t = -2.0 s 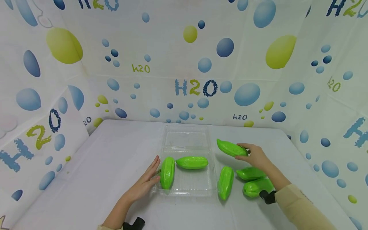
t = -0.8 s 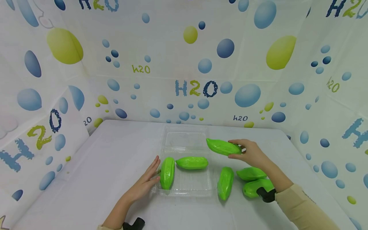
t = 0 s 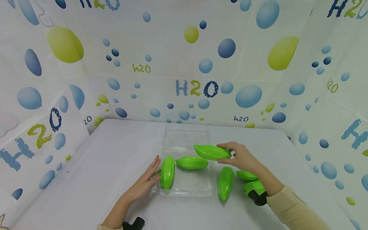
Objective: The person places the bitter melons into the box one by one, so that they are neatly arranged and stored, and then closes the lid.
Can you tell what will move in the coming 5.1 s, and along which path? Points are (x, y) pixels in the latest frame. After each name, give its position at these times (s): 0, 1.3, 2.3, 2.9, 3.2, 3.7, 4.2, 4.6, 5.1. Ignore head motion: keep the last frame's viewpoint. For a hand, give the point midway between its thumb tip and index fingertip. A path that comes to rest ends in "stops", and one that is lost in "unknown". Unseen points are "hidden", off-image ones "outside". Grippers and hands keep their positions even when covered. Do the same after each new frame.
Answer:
green bitter melon: (212, 152) (194, 162) (193, 172) stops
right hand: (213, 154) (195, 162) (194, 172) (194, 174) (194, 174) (194, 173) (195, 170) (199, 165) (204, 159)

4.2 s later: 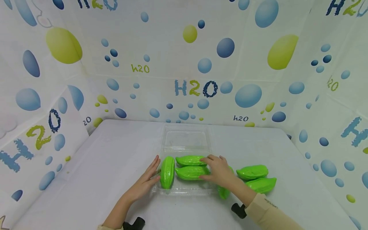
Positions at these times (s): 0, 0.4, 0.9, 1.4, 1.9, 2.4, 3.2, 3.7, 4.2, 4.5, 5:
right hand: (194, 170) (199, 165) (203, 159) (210, 156) (220, 154) (231, 154) (247, 154) (250, 158) (251, 163) (252, 165) (251, 169)

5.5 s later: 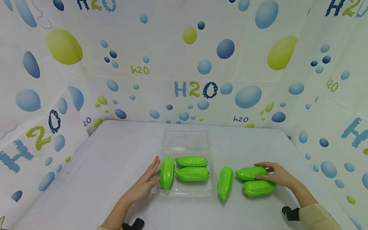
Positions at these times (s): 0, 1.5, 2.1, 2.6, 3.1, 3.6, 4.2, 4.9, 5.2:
green bitter melon: (252, 174) (252, 171) (250, 162) (245, 159) (237, 160) (230, 161) (219, 164) (203, 169) (197, 171)
right hand: (251, 171) (252, 169) (251, 162) (246, 158) (238, 159) (231, 161) (219, 163) (204, 168) (198, 170)

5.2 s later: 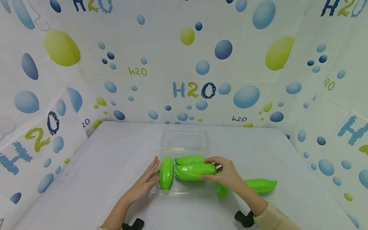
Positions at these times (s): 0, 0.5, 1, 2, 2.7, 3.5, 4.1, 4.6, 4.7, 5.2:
green bitter melon: (197, 171) (193, 175) (193, 180) stops
right hand: (198, 170) (193, 175) (192, 179) (193, 181) (196, 175) (207, 168) (215, 167) (220, 167) (220, 168) (221, 173)

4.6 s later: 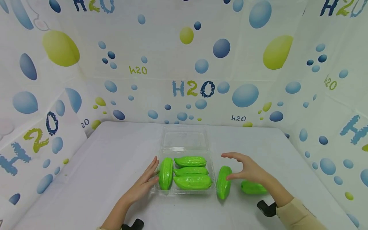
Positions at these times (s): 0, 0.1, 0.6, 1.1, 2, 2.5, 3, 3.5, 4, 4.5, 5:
green bitter melon: (224, 183) (224, 183) (224, 183) (224, 183) (225, 183) (228, 186) (231, 184) (233, 179) (233, 173) (229, 164) (224, 157)
right hand: (219, 167) (220, 168) (221, 172) (221, 176) (222, 180) (226, 182) (229, 179) (231, 175) (232, 170) (229, 162) (226, 158)

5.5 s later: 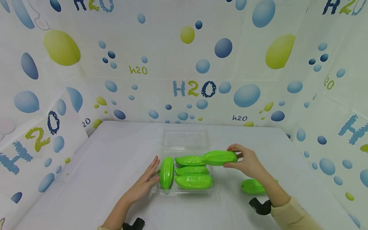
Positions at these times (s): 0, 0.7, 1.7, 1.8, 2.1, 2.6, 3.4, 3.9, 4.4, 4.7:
green bitter melon: (220, 158) (208, 158) (196, 159) (194, 160) stops
right hand: (221, 158) (210, 159) (197, 159) (196, 160) (193, 161) (193, 160) (197, 155) (200, 153) (206, 150) (213, 150)

